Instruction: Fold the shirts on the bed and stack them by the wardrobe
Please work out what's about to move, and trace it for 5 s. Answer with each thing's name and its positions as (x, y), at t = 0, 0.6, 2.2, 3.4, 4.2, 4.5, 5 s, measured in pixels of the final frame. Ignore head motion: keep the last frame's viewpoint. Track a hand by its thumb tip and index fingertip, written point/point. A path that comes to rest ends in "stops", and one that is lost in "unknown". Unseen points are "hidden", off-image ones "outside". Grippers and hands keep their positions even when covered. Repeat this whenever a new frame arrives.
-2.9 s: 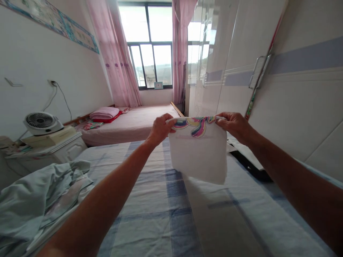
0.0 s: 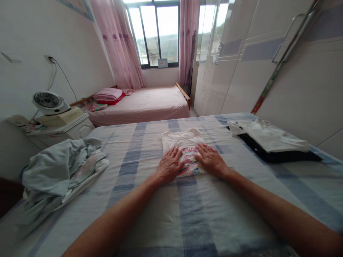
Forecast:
pale green shirt with black script: (59, 171) (59, 171) (59, 171) (71, 154) (157, 171) (169, 164) (180, 164)
plain white garment: (91, 173) (91, 173) (91, 173) (51, 185) (81, 181) (79, 181) (100, 178)
left hand: (186, 162)/(182, 151) (180, 168)/(186, 161) (176, 158)/(180, 159) (60, 136)/(67, 136) (157, 152)/(157, 155) (157, 136)/(160, 140) (132, 168)/(136, 156)
right hand: (196, 156)/(196, 147) (225, 168)/(222, 169) (324, 141)/(319, 136) (203, 152)/(200, 146) (187, 168)/(184, 163) (196, 146)/(193, 148) (218, 134)/(214, 137)

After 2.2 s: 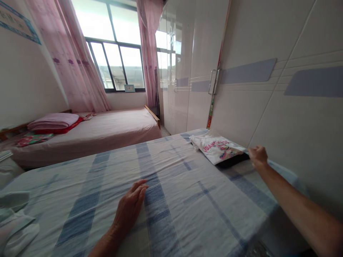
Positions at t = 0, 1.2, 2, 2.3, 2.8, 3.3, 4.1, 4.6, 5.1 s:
pale green shirt with black script: (12, 214) outside (115, 222) (124, 213) (145, 201) (206, 143) (201, 175) (184, 185) (154, 202)
plain white garment: (21, 239) outside outside outside outside (35, 248) outside hidden hidden
left hand: (143, 190)/(149, 189) outside (120, 188)/(121, 192) (115, 172)/(121, 174) (82, 224)/(89, 203) outside outside (114, 218)/(111, 187) (70, 180)/(77, 172)
right hand: (245, 145)/(242, 141) (172, 173)/(170, 166) (157, 197)/(155, 191) (160, 171)/(159, 174) (178, 154)/(177, 157) (227, 112)/(219, 115) (184, 164)/(183, 164) unknown

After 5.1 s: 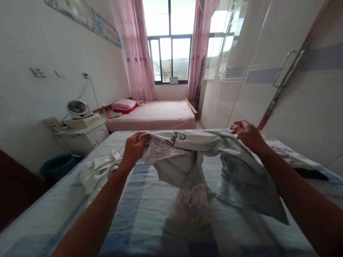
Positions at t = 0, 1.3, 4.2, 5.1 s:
pale green shirt with black script: (198, 168) (190, 173) (191, 176) (186, 169)
left hand: (148, 138)/(149, 135) (122, 134)/(123, 136) (121, 194)/(134, 180) (159, 143)/(163, 144)
right hand: (233, 126)/(232, 126) (242, 139)/(241, 137) (263, 174)/(260, 171) (213, 140)/(212, 142)

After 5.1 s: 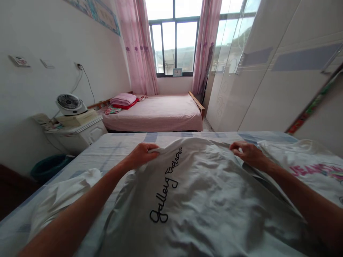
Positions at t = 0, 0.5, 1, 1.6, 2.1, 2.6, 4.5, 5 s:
pale green shirt with black script: (196, 200) (205, 231) (188, 194) (199, 203) (200, 197) (196, 199) (202, 189) (195, 193)
left hand: (157, 157)/(162, 157) (156, 251)/(167, 231) (136, 148)/(137, 149) (149, 164)/(142, 166) (143, 147)/(142, 154) (136, 147)/(134, 148) (138, 152)/(135, 148) (137, 152)/(134, 147)
right hand: (234, 152)/(231, 153) (187, 168)/(190, 159) (196, 108)/(195, 106) (240, 157)/(239, 157) (252, 146)/(256, 155) (252, 147)/(250, 154) (255, 137)/(260, 132) (242, 154)/(251, 157)

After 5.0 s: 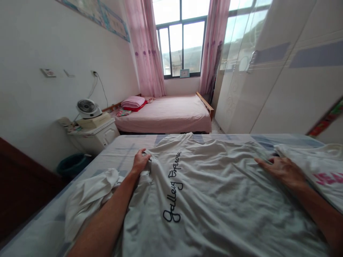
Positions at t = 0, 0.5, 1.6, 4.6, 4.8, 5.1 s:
pale green shirt with black script: (206, 196) (207, 197) (208, 187) (206, 162) (208, 164) (207, 165)
left hand: (150, 154)/(146, 149) (148, 154)/(151, 153) (160, 140)/(157, 142) (148, 175)/(146, 165) (148, 166)/(143, 155) (147, 177)/(142, 162)
right hand: (256, 158)/(267, 161) (266, 157)/(269, 150) (264, 158)/(265, 154) (286, 179)/(278, 169) (288, 171)/(285, 162) (287, 176)/(285, 169)

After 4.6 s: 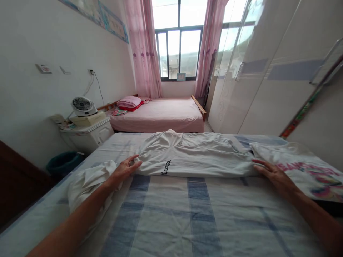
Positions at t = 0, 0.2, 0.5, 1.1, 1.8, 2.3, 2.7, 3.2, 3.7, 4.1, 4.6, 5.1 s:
pale green shirt with black script: (193, 156) (194, 156) (193, 158) (193, 164) (193, 164) (190, 165) (191, 164) (191, 166) (193, 164) (193, 164) (193, 164) (182, 162)
left hand: (143, 165)/(141, 158) (143, 157)/(139, 149) (142, 166)/(138, 155) (133, 176)/(134, 165) (153, 156)/(150, 154) (145, 152)/(143, 152) (144, 171)/(138, 175) (132, 180)/(129, 183) (170, 175)/(174, 164) (169, 177)/(174, 169) (174, 184)/(177, 172) (174, 184)/(176, 173)
right hand: (254, 169)/(250, 162) (254, 162)/(255, 156) (254, 166)/(255, 161) (259, 168)/(254, 158) unknown

